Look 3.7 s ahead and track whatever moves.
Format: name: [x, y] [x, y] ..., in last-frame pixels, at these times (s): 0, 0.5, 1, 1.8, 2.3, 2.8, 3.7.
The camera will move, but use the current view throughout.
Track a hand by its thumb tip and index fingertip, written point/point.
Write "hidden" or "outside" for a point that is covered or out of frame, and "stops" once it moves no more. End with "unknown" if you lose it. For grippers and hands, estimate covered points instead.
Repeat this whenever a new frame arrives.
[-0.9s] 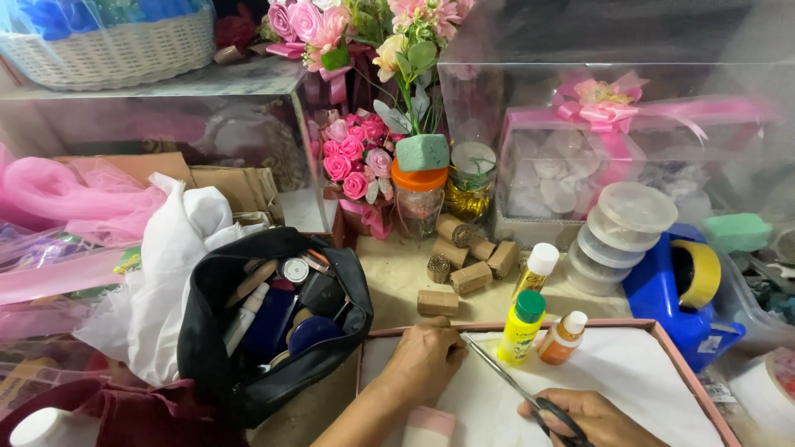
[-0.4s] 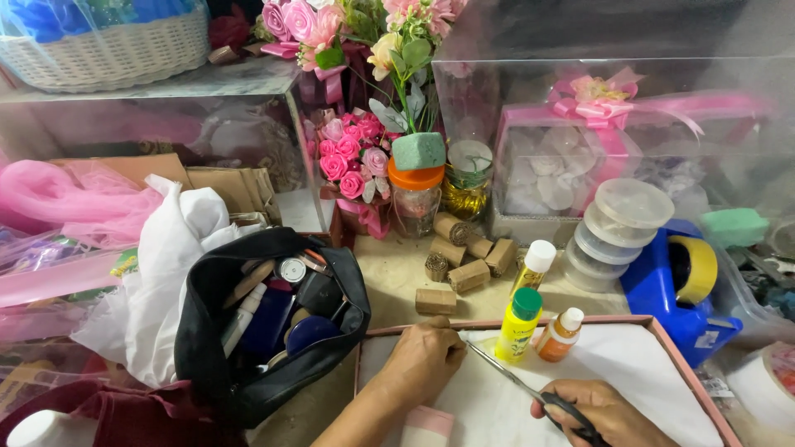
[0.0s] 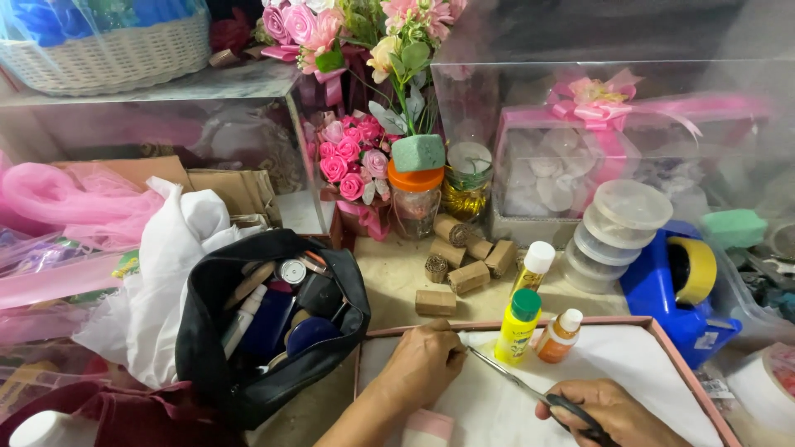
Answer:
black-handled scissors: [538, 395] [546, 401] [560, 402] outside outside outside hidden
left hand: [453, 353]/[452, 359] [456, 353]/[463, 348] [460, 339]/[455, 337] [453, 318]/[446, 316] [456, 313]/[448, 313] [456, 316]/[449, 314] [539, 345]/[525, 303]
right hand: [551, 407]/[534, 419] [557, 409]/[547, 423] [578, 427]/[560, 423] outside unknown

